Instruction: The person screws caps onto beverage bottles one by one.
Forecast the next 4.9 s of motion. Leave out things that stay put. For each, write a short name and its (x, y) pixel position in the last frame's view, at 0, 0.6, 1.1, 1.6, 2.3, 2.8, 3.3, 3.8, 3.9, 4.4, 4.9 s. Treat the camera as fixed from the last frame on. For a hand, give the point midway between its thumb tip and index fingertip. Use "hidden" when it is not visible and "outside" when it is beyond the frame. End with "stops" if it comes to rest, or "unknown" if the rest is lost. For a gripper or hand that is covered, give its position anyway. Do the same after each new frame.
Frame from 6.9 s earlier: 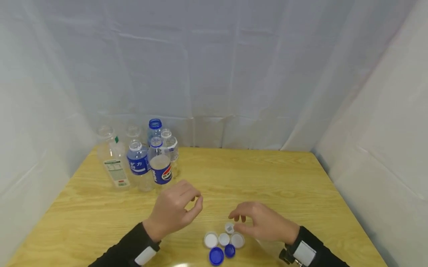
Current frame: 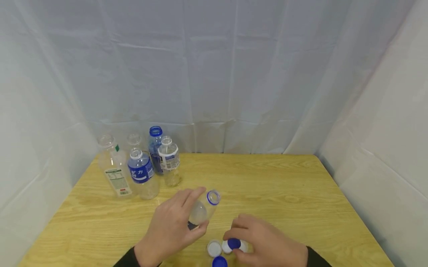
clear Pepsi bottle: (199, 213) (201, 216) (203, 217) (203, 218) (205, 220) (205, 220) (205, 221) (209, 224) stops
small blue bottle cap: (234, 243) (236, 210) (232, 200) (226, 202) (227, 207) (229, 206) (229, 208) (234, 209) stops
left hand: (201, 204) (204, 207) (206, 209) (207, 210) (209, 211) (210, 211) (212, 212) (215, 216) stops
right hand: (222, 242) (225, 209) (225, 202) (217, 200) (217, 206) (218, 204) (220, 208) (226, 211) (229, 211) (220, 207) (223, 212)

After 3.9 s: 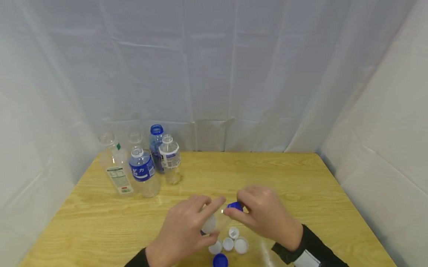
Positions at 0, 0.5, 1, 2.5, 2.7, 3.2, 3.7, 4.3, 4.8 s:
right hand: (229, 209) (220, 205) (224, 210) (227, 213) (229, 213) (230, 211) (227, 212) (227, 211) (225, 206)

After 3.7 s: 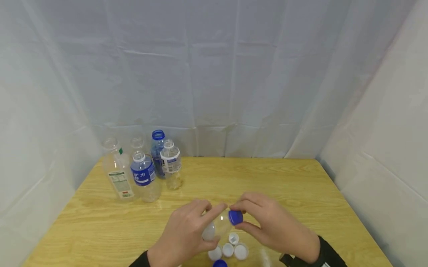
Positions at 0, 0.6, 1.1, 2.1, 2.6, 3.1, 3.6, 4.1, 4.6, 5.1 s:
clear Pepsi bottle: (212, 229) (213, 229) (213, 226) (263, 179) (284, 169) (289, 169) stops
small blue bottle cap: (236, 217) (236, 215) (234, 211) (279, 156) (298, 145) stops
left hand: (218, 219) (218, 220) (218, 216) (211, 207) (208, 209) stops
right hand: (227, 216) (227, 215) (225, 210) (268, 156) (285, 145) (288, 144) (288, 144) (288, 145) (283, 145) (260, 167)

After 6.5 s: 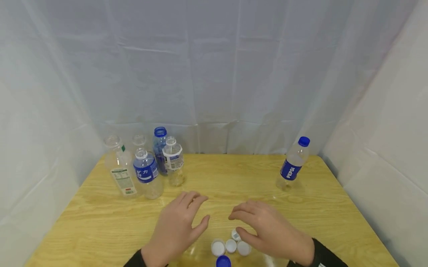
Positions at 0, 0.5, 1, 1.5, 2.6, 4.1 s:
clear bottle with blue Pocari Sweat label: (147, 174) (147, 174) (147, 174) (150, 170) (152, 173) (157, 176)
left hand: (203, 205) (163, 169) (151, 159) (148, 157) (151, 161) (155, 166)
right hand: (226, 222) (229, 224) (235, 224) stops

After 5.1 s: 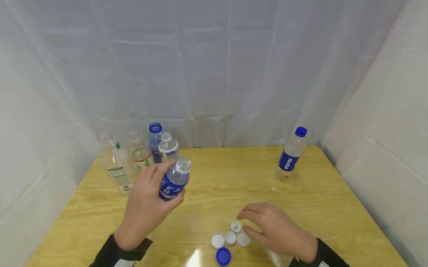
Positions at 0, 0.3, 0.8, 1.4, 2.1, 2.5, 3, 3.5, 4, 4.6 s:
clear bottle with blue Pocari Sweat label: (171, 187) (175, 192) (186, 200) (191, 205) (192, 207) (191, 208) (190, 208) (192, 209) (195, 211) (198, 214)
small white bottle cap: (230, 237) (230, 237) (230, 237) (230, 237) (230, 237) (230, 238) (230, 237) (229, 233) (233, 221) (236, 202)
left hand: (175, 176) (182, 180) (192, 190) (198, 196) (199, 199) (198, 199) (198, 199) (198, 201) (201, 203) (204, 206)
right hand: (234, 220) (233, 221) (233, 223) (230, 225) (222, 230) (223, 234) (221, 235) (220, 232) (220, 219) (224, 200)

